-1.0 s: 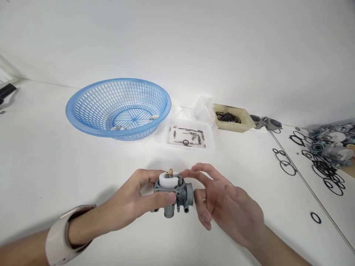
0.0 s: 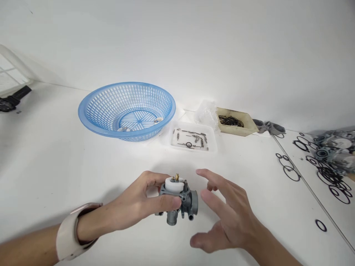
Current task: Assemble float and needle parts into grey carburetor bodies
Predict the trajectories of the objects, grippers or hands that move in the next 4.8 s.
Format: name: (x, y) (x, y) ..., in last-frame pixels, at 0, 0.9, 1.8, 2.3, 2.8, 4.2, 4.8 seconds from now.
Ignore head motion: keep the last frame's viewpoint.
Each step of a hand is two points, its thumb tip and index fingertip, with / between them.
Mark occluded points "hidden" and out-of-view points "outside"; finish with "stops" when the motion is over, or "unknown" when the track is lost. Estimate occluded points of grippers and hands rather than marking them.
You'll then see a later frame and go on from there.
grey carburetor body with white float: (177, 198) (180, 199) (178, 204) (184, 198) (185, 199) (182, 193) (186, 193)
grey float bowl cover: hidden (41, 103) (54, 104) (51, 104) (105, 173) outside (288, 195)
left hand: (187, 202)/(184, 208) (188, 219)/(185, 185) (62, 90)/(53, 90) (73, 104)/(51, 101) (102, 184)/(105, 151) (181, 204)/(182, 186) (188, 212)/(187, 184)
right hand: (185, 244)/(192, 189) (195, 202)/(184, 196) (198, 203)/(187, 206) (198, 201)/(187, 185) (206, 190)/(202, 178) outside (292, 200)/(280, 179)

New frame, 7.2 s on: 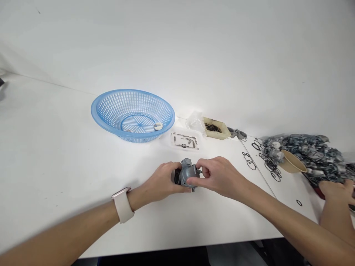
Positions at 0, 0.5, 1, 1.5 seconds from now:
left hand: (194, 190)/(186, 177) (193, 189)/(185, 176) (192, 188)/(182, 178) (191, 186)/(179, 181)
right hand: (188, 181)/(207, 179) (184, 179)/(198, 178) (186, 190)/(186, 163) (185, 187)/(180, 158)

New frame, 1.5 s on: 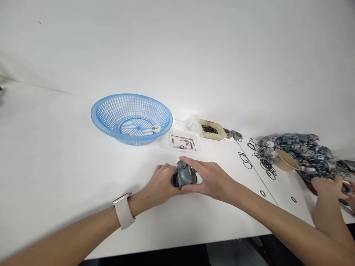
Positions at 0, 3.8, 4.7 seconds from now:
grey carburetor body with white float: (179, 180) (260, 176) (175, 181)
left hand: (190, 188)/(178, 183) (185, 184)/(184, 177) (184, 187)/(187, 171)
right hand: (184, 189)/(178, 160) (261, 169)/(255, 167) (192, 183)/(192, 168)

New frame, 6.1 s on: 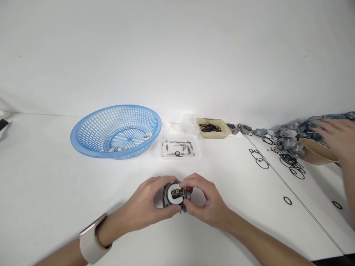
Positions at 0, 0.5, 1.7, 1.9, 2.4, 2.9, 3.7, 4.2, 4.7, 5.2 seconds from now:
grey carburetor body with white float: (176, 196) (176, 198) (183, 195) (184, 196) (182, 195) (177, 197) (176, 202) stops
black rubber O-ring gasket: hidden hidden hidden hidden (204, 125) (172, 193) (173, 199) (173, 199) (172, 198) (174, 196)
left hand: (176, 204)/(179, 183) (176, 209)/(180, 188) (177, 216)/(177, 189) (178, 217)/(178, 191) (176, 216)/(178, 189) (176, 215)/(178, 192) (173, 215)/(176, 189) (172, 214)/(174, 190) (173, 210)/(176, 189) (169, 208)/(178, 188)
right hand: (187, 199)/(180, 189) (187, 203)/(179, 192) (203, 128)/(203, 125) (205, 132)/(206, 129) (204, 122)/(206, 120) (184, 203)/(180, 212) (188, 206)/(183, 208) (187, 205)/(175, 187) (183, 206)/(175, 187) (188, 201)/(177, 188)

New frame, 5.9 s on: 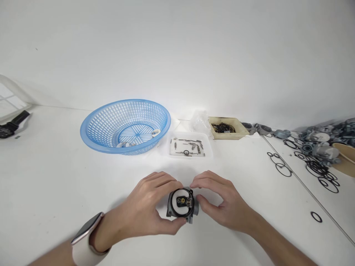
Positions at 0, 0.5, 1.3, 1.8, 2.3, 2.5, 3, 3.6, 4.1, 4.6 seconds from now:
left hand: (180, 214)/(187, 193) (181, 213)/(186, 194) (182, 216)/(188, 190) (181, 212)/(186, 193) (180, 206)/(184, 192) (179, 202)/(184, 195) (179, 199)/(183, 181) (176, 214)/(186, 190) (183, 215)/(184, 196) (186, 211)/(185, 194)
right hand: (200, 194)/(189, 190) (197, 195)/(191, 196) (201, 198)/(194, 204) (199, 201)/(192, 210) (196, 198)/(192, 205) (196, 198)/(190, 202) (200, 193)/(194, 199) (235, 126)/(243, 121) (186, 215)/(183, 193) (193, 205)/(186, 191)

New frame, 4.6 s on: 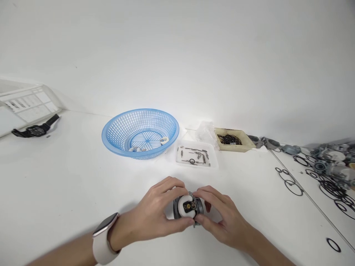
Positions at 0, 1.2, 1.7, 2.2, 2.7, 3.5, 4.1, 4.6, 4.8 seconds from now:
grey carburetor body with white float: (188, 208) (189, 211) (189, 210) (189, 213) (191, 218) (191, 218) (192, 220) (191, 218) (190, 217)
left hand: (191, 218)/(191, 200) (188, 228)/(196, 199) (188, 231)/(195, 200) (189, 234)/(196, 199) (191, 237)/(197, 207) (190, 237)/(197, 208) (189, 237)/(197, 209) (190, 236)/(196, 208) (190, 235)/(194, 207)
right hand: (198, 213)/(192, 198) (205, 220)/(198, 194) (204, 218)/(196, 200) (205, 225)/(199, 193) (208, 222)/(199, 201) (210, 229)/(198, 205) (210, 232)/(197, 208) (209, 229)/(195, 207) (209, 227)/(196, 207)

